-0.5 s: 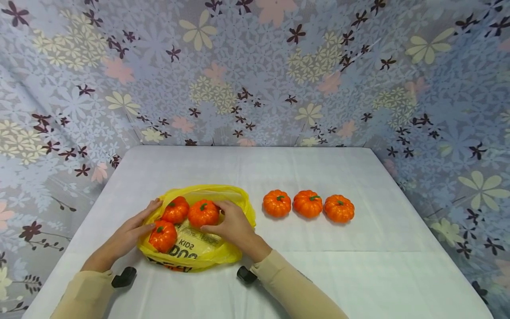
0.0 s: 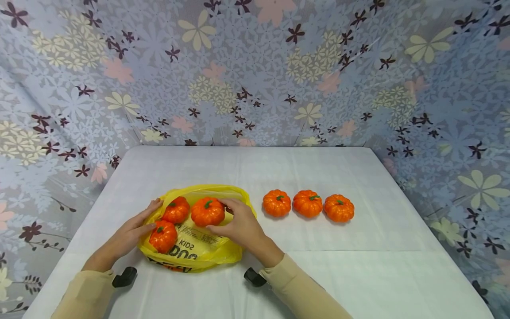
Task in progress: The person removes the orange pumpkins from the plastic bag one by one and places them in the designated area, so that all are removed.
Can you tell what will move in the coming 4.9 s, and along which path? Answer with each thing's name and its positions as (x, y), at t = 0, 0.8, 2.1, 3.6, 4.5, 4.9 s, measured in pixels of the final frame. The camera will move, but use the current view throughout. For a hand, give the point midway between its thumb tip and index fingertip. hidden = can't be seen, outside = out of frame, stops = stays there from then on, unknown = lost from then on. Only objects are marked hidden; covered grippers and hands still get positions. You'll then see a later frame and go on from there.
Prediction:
small orange pumpkin: (208, 212) (231, 210) (277, 220) (330, 234) (347, 241) (347, 240)
right hand: (218, 213) (242, 211) (288, 223) (340, 236) (356, 243) (358, 244)

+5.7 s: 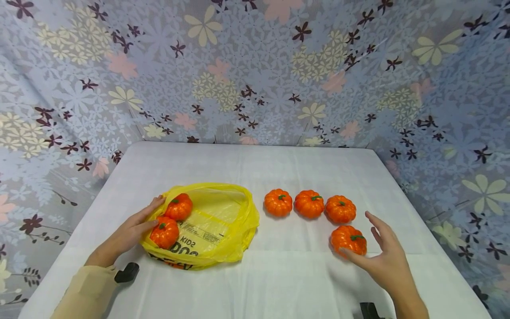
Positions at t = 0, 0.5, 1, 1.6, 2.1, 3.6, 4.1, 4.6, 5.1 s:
right hand: (358, 228) (327, 225) (290, 219) (258, 214) (232, 219) (182, 229) (174, 231) (173, 233) (178, 233)

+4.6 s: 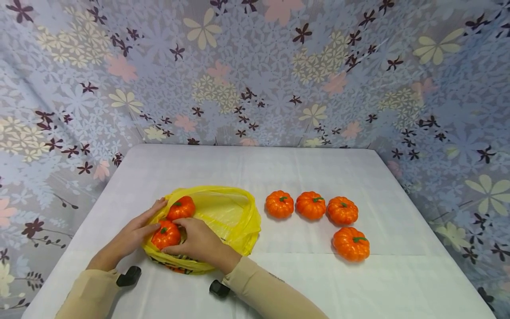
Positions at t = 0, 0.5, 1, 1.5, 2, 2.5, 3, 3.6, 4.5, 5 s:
small orange pumpkin: (167, 236) (170, 237) (178, 235) (189, 229) (210, 219) (235, 216) (261, 217) (294, 230) (311, 236) (311, 237)
right hand: (174, 236) (179, 236) (189, 232) (200, 226) (221, 218) (246, 216) (272, 217) (304, 229) (321, 237) (321, 239)

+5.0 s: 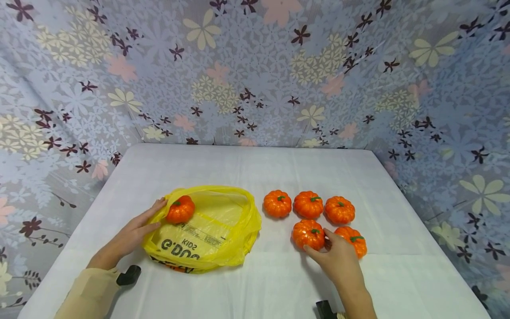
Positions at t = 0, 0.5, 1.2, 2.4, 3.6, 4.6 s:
right hand: (319, 238) (322, 237) (313, 222) (252, 218) (211, 214) (191, 212)

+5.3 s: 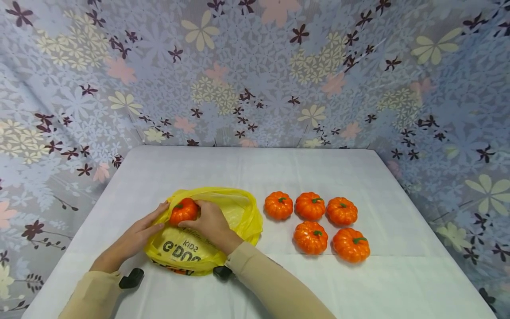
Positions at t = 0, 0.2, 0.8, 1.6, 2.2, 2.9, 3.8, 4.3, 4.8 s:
small orange pumpkin: (184, 212) (184, 213) (188, 217) (203, 213) (226, 212) (259, 219) (274, 229) stops
right hand: (191, 214) (191, 216) (197, 219) (214, 215) (237, 214) (271, 224) (284, 237) (282, 239) (287, 231)

